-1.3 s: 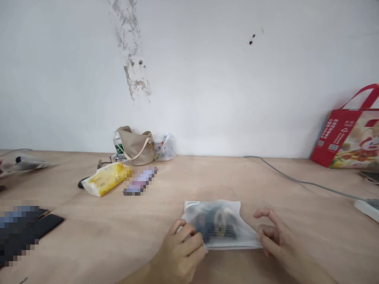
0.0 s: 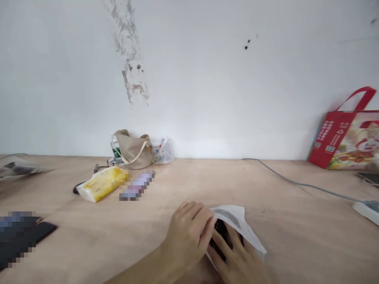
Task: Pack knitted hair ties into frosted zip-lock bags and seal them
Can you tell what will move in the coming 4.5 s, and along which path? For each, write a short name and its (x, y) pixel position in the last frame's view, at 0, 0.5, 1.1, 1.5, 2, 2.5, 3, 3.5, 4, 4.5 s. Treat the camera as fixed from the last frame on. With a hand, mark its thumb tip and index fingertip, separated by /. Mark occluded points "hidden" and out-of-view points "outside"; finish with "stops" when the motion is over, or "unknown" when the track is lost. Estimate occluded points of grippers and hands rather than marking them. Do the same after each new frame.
frosted zip-lock bag: (230, 233) (222, 244) (220, 242) (224, 224) (227, 236) (225, 234) (222, 220) (215, 192) (213, 183) (212, 183)
left hand: (210, 214)/(212, 227) (184, 224)/(175, 247) (205, 220)/(203, 241) (203, 210)/(204, 226) (197, 230)/(208, 236) (198, 226)/(202, 238) (192, 217)/(196, 228) (192, 195)/(189, 211) (190, 189)/(188, 203) (197, 186)/(192, 182)
right hand: (209, 258)/(200, 238) (258, 241)/(250, 230) (238, 231)/(248, 247) (248, 224)/(245, 228) (253, 249)/(241, 231) (249, 245)/(241, 246) (249, 234)/(247, 243) (243, 205)/(245, 216) (240, 195)/(241, 205) (231, 186)/(227, 191)

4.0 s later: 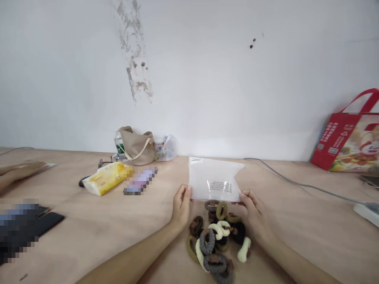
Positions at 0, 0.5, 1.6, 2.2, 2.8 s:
frosted zip-lock bag: (214, 180) (213, 181) (215, 198) (212, 204) (215, 205)
left hand: (192, 186)/(190, 199) (199, 183)/(194, 179) (199, 196)/(195, 205) (193, 202)/(187, 214) (197, 207)/(193, 213)
right hand: (240, 193)/(241, 202) (232, 184)/(227, 189) (211, 241)/(199, 236) (233, 220)/(230, 220) (240, 205)/(239, 204)

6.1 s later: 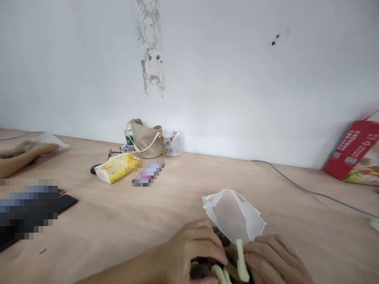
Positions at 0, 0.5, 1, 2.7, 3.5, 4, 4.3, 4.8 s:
cream knitted hair tie: (242, 260) (235, 256) (229, 251) (222, 207) stops
cream knitted hair tie: (219, 275) (219, 275) (219, 275) (236, 231) (237, 219) stops
cream knitted hair tie: hidden hidden hidden (230, 281) (231, 258) (232, 245) (223, 200) (223, 200)
cream knitted hair tie: hidden hidden hidden hidden hidden hidden (185, 275) (202, 281)
left hand: outside/(231, 273) (218, 283)/outside (215, 278)/outside (222, 269)/(230, 254) outside (218, 246)/(226, 241) (183, 270)/(192, 268) outside

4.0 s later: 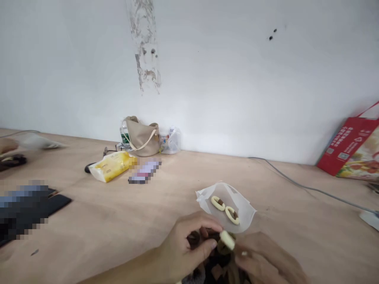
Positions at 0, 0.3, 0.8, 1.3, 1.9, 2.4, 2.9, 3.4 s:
cream knitted hair tie: (227, 240) (219, 196) stops
cream knitted hair tie: hidden (181, 270) (198, 276) (201, 278) (199, 281) (199, 279) (207, 241) (223, 230)
left hand: (214, 241)/(222, 236) (179, 266)/(188, 264) (194, 283)/(205, 283) (187, 277)/(211, 283) outside/(203, 282) outside/(209, 283) (215, 251)/(211, 238) (226, 252)/(228, 242)
right hand: (247, 252)/(232, 245) (251, 242)/(231, 233) (252, 249)/(234, 250) (251, 249)/(233, 251) (249, 250)/(232, 253) (247, 253)/(231, 254) (246, 262)/(230, 251) (242, 260)/(223, 240)

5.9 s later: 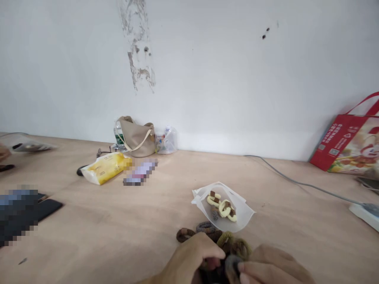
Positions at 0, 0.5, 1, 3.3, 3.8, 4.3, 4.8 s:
gray knitted hair tie: (205, 227) (205, 227) (206, 226) (214, 209) (214, 209) hidden hidden
brown knitted hair tie: (185, 235) (185, 235) hidden hidden (180, 240) (196, 237) (219, 206)
left hand: outside/(222, 277) outside (212, 257)/(219, 260) (211, 249)/(217, 251) (183, 249)/(188, 245) (187, 238)/(192, 246) (211, 256)/(212, 261)

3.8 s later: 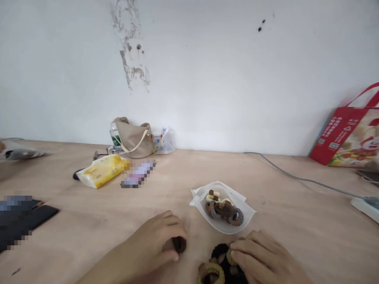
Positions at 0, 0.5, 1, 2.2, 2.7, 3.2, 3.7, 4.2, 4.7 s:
brown knitted hair tie: (179, 244) (195, 241) (218, 208) hidden hidden hidden hidden hidden hidden
olive knitted hair tie: (211, 274) (211, 274) (218, 273) (224, 222) stops
black knitted hair tie: hidden hidden hidden hidden (239, 241) (229, 201) stops
black knitted hair tie: hidden hidden hidden hidden (226, 254) (222, 248) (216, 200) (213, 214) (213, 214)
black knitted hair tie: hidden hidden hidden hidden hidden hidden (223, 264) (222, 191) (219, 192)
left hand: (182, 253)/(188, 249) (186, 242)/(191, 250) (211, 260)/(212, 265) (223, 253)/(223, 254) outside (228, 280)/(226, 278) (214, 201)/(220, 204) (226, 263)/(224, 268) unknown
right hand: (246, 262)/(233, 260) (240, 256)/(232, 264) (249, 254)/(237, 260) unknown

